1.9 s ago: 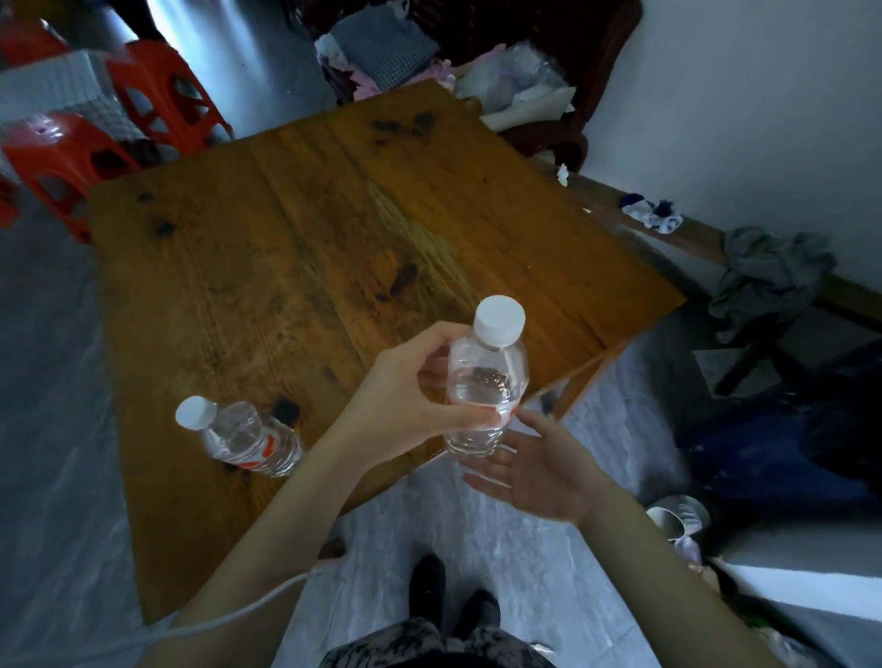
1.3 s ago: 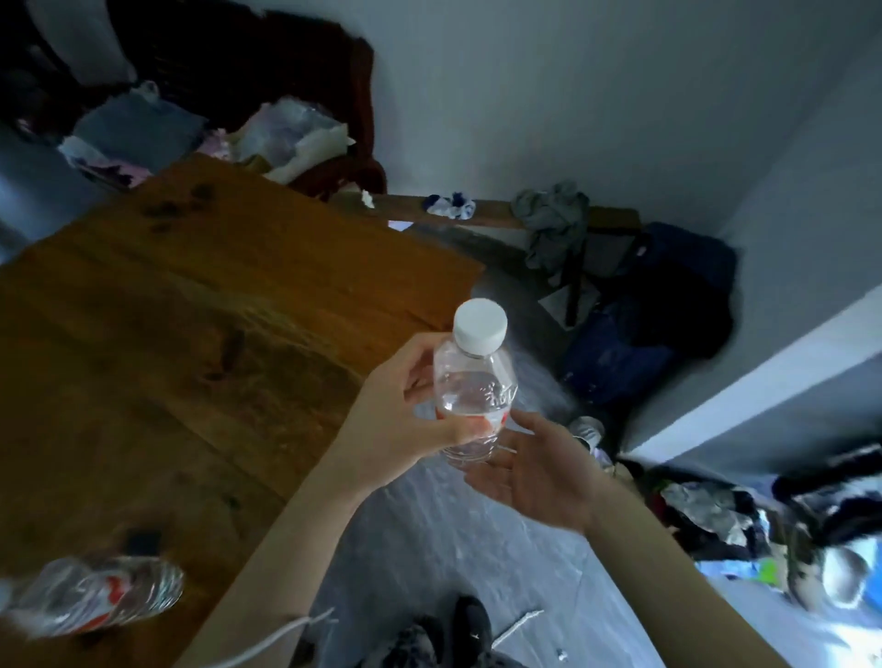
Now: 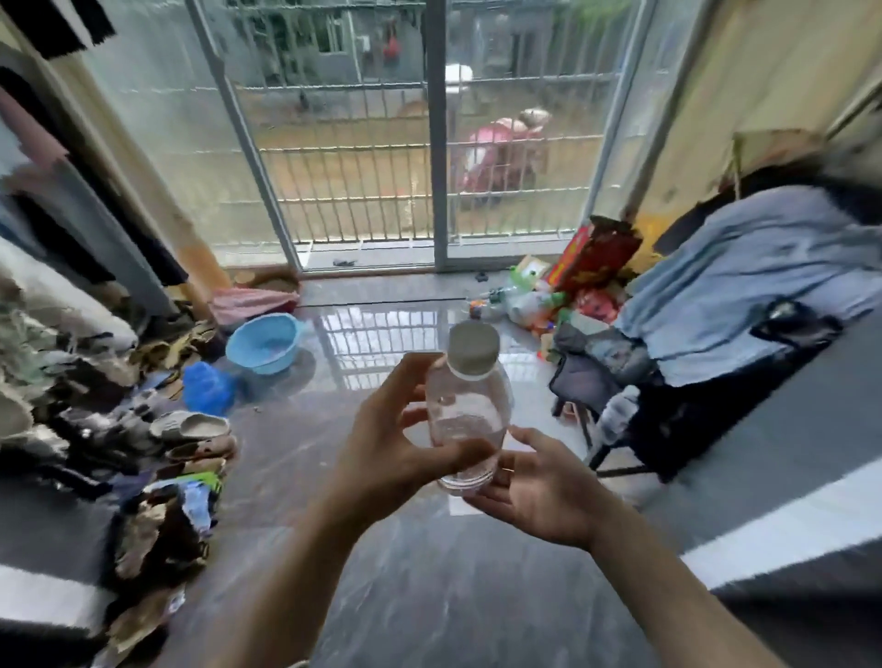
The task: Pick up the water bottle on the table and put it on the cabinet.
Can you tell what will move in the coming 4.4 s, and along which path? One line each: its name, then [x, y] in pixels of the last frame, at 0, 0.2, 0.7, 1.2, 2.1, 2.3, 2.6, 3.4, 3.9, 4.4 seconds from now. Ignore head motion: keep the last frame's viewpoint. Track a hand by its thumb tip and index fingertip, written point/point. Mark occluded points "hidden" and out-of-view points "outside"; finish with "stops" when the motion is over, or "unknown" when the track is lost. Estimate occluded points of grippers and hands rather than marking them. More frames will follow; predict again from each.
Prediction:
clear water bottle with white cap and red label: [469, 410] [628, 412] outside outside hidden hidden hidden hidden hidden hidden
left hand: [489, 447]/[458, 371] [673, 452]/[650, 371] outside unknown
right hand: [499, 434]/[462, 465] [648, 445]/[594, 458] outside/[857, 565] outside unknown

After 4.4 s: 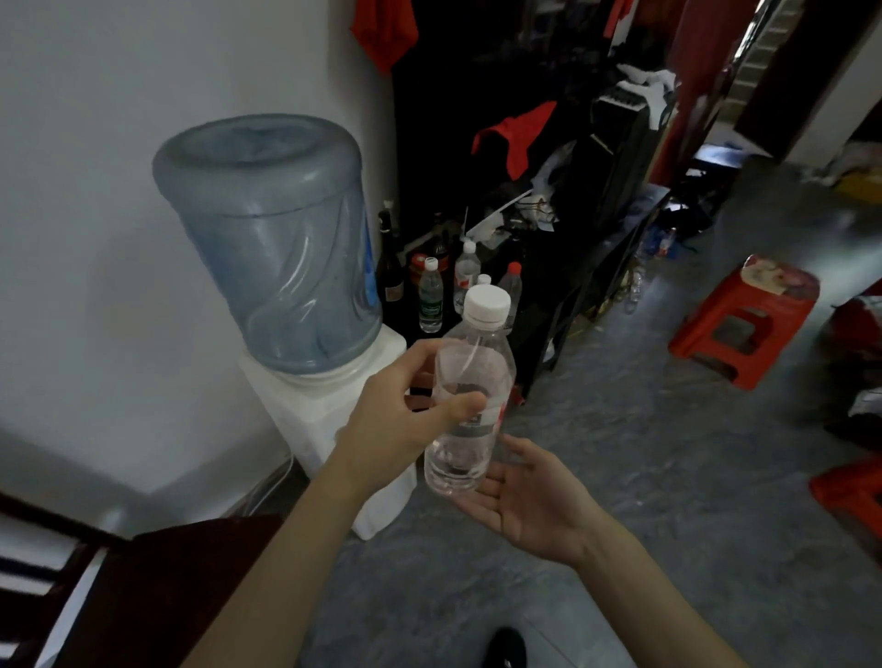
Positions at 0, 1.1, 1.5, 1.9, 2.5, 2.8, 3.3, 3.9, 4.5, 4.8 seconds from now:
clear water bottle with white cap and red label: [470, 393] [550, 194] [550, 149] [511, 178] [495, 242] [496, 250] stops
left hand: [482, 395]/[473, 351] [559, 186]/[550, 179] [556, 148]/[552, 132] [517, 175]/[510, 161] [490, 245]/[498, 228] [489, 252]/[502, 237] [484, 224]/[488, 203] [468, 189]/[453, 173] [438, 264]/[408, 250] [405, 297]/[368, 296]
right hand: [494, 436]/[444, 464] [554, 252]/[525, 270] [561, 199]/[538, 215] [524, 213]/[507, 227] [499, 276]/[491, 284] [499, 284]/[494, 290] [518, 255]/[515, 258] [494, 189]/[494, 178] [454, 240]/[448, 212] [409, 271]/[393, 239]

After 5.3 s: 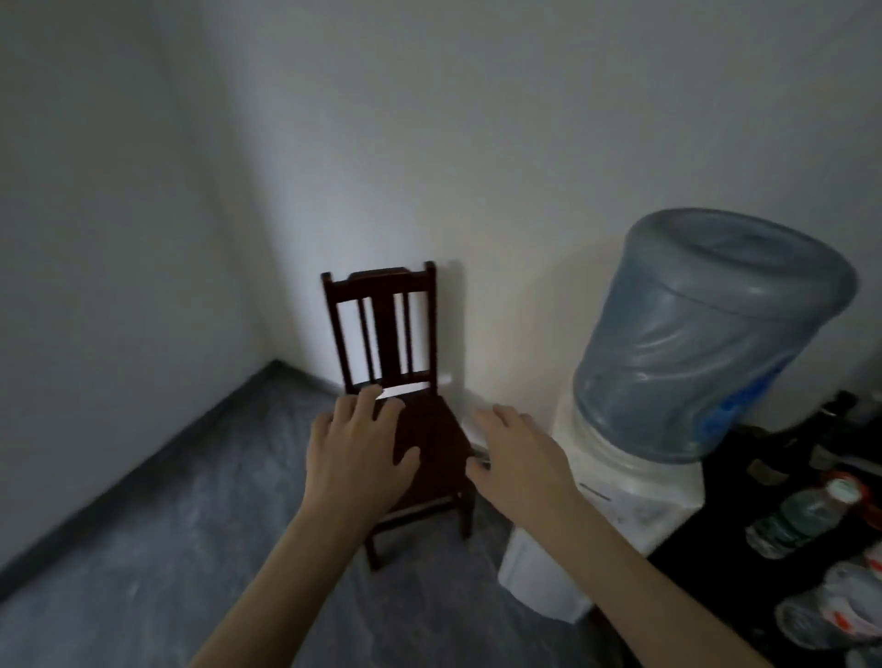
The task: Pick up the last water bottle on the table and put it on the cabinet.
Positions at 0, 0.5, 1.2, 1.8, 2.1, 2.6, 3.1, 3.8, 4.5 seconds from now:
left hand: [420, 446]/[403, 405] outside unknown
right hand: [468, 449]/[473, 407] outside unknown

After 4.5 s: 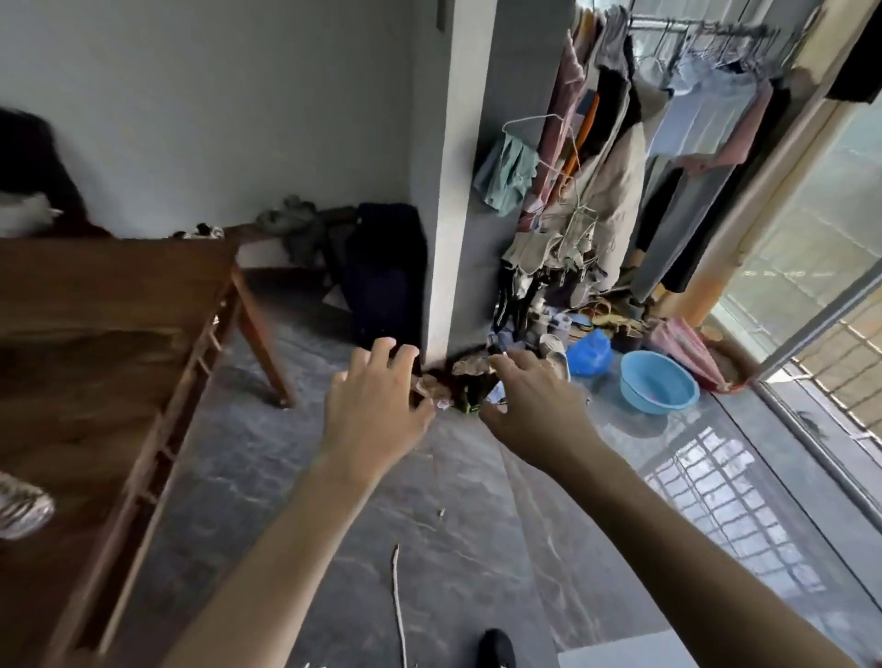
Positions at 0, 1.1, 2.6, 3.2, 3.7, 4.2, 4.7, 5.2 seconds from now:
clear water bottle with white cap and red label: [16, 505] [16, 505] outside outside outside [45, 289] [264, 257] [519, 310]
left hand: [435, 394]/[414, 346] [168, 431]/[105, 420] outside outside outside [58, 269]/outside [256, 245]/[239, 206] [521, 303]/[526, 266]
right hand: [483, 401]/[490, 364] [192, 391]/[159, 368] [7, 467]/outside outside outside/[3, 440] [96, 304]/[84, 341] [287, 274]/[271, 298] [533, 346]/[505, 356]

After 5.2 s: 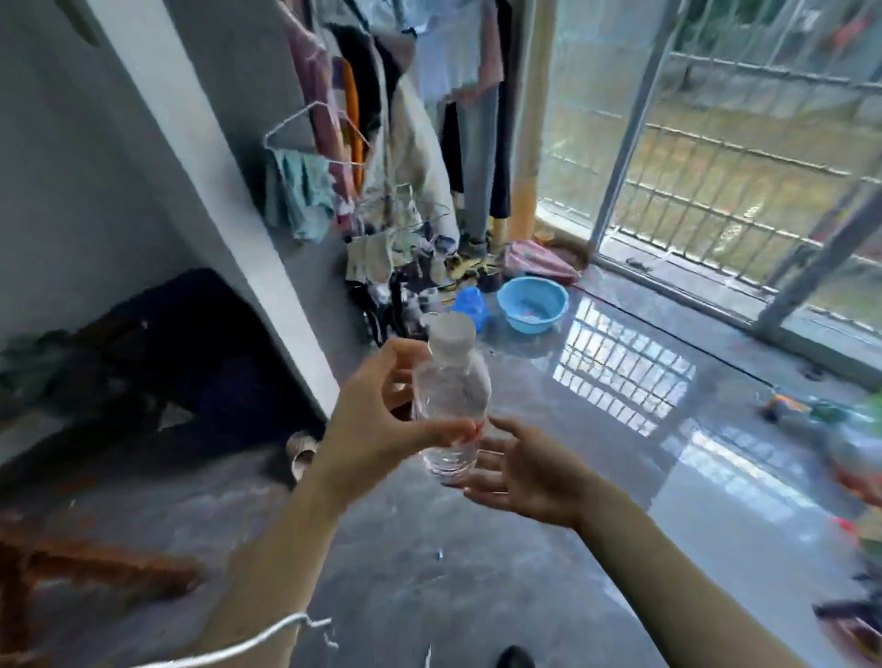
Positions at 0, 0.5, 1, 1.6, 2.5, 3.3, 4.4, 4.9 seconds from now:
clear water bottle with white cap and red label: [451, 401] [870, 446] outside hidden hidden hidden hidden hidden
left hand: [474, 431]/[437, 359] outside/[877, 403] outside unknown
right hand: [484, 423]/[455, 446] [852, 516]/[759, 498] outside unknown

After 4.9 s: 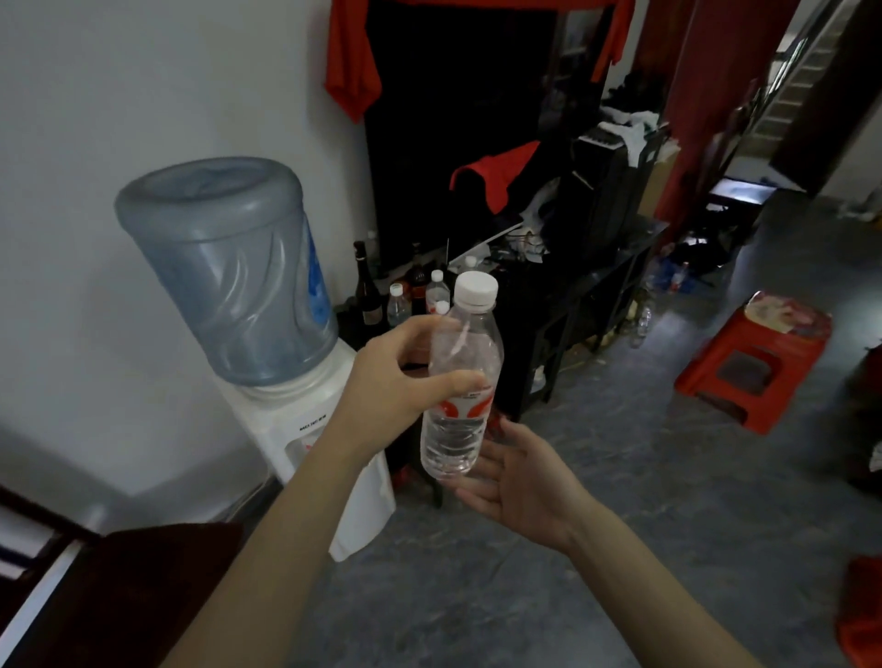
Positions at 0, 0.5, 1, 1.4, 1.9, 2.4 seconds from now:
clear water bottle with white cap and red label: [463, 377] [472, 269] [509, 255] [524, 257] [517, 274] [507, 291]
left hand: [479, 379]/[466, 327] [486, 269]/[474, 243] [516, 262]/[510, 240] [534, 263]/[520, 248] [529, 278]/[510, 267] [518, 295]/[501, 285]
right hand: [495, 422]/[453, 447] [495, 317]/[466, 337] [527, 296]/[506, 308] [536, 291]/[521, 301] [526, 299]/[516, 313] [511, 313]/[503, 324]

